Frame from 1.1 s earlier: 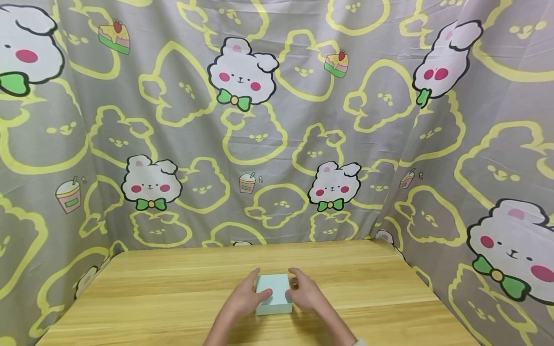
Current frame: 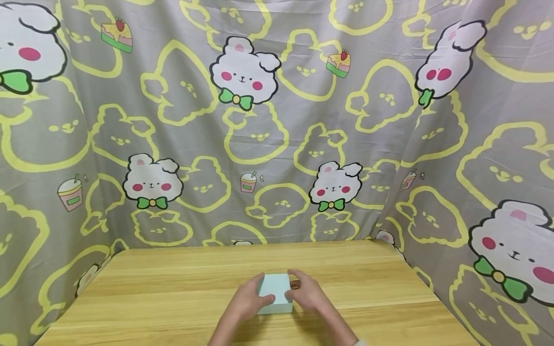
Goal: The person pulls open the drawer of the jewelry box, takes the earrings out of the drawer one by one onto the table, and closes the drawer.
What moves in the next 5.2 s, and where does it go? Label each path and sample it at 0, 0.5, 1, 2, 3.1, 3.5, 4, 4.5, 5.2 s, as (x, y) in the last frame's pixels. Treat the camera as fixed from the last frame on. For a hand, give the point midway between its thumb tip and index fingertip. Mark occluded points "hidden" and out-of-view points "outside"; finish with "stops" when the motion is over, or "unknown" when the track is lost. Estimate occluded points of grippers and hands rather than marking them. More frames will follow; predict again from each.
right hand: (287, 284) (294, 289) (290, 295) (293, 294) (309, 293) (313, 293) (314, 292) (314, 292) (311, 283)

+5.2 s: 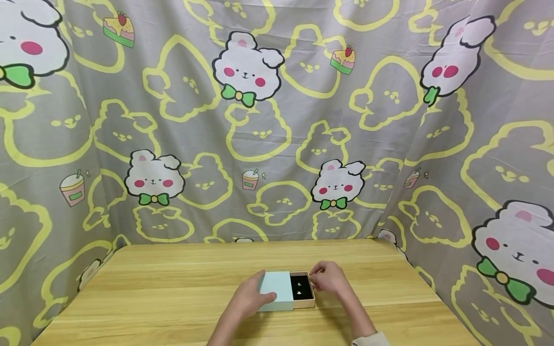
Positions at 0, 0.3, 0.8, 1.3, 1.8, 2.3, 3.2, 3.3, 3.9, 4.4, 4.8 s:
right hand: (312, 281) (304, 285) (300, 292) (302, 295) (302, 296) (301, 296) (302, 297) (302, 297) (303, 298) (299, 298) (299, 299)

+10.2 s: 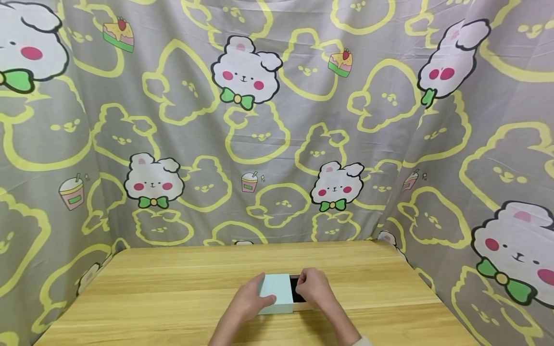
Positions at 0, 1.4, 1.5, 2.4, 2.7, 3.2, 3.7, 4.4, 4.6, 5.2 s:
small star earring: hidden (300, 283) (303, 279) (321, 281) (323, 283) (326, 287) (329, 291) hidden hidden hidden
right hand: (302, 292) (301, 287) (304, 285) (324, 284) (326, 285) (330, 288) (332, 290) (332, 286) (326, 281) (305, 282)

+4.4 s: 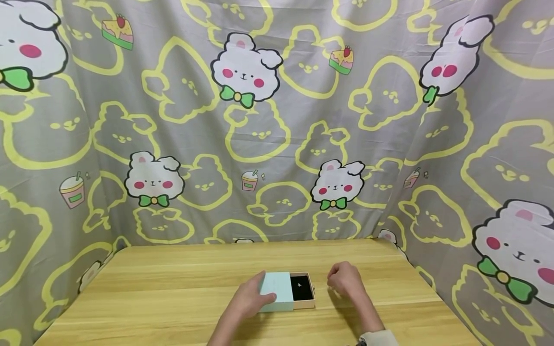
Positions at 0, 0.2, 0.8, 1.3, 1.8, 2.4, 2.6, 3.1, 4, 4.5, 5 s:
right hand: (332, 284) (326, 280) (305, 280) (299, 284) (299, 286) (300, 285) (300, 285) (299, 287) stops

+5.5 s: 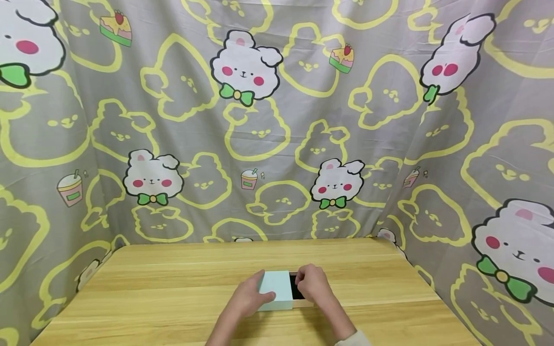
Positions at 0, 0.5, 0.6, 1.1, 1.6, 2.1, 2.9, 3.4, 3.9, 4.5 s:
small star earring: hidden hidden hidden (299, 280) (307, 276) (318, 275) (328, 280) (330, 285) stops
right hand: (300, 289) (301, 287) (301, 287) (302, 285) (311, 280) (322, 278) (334, 282) (335, 286) stops

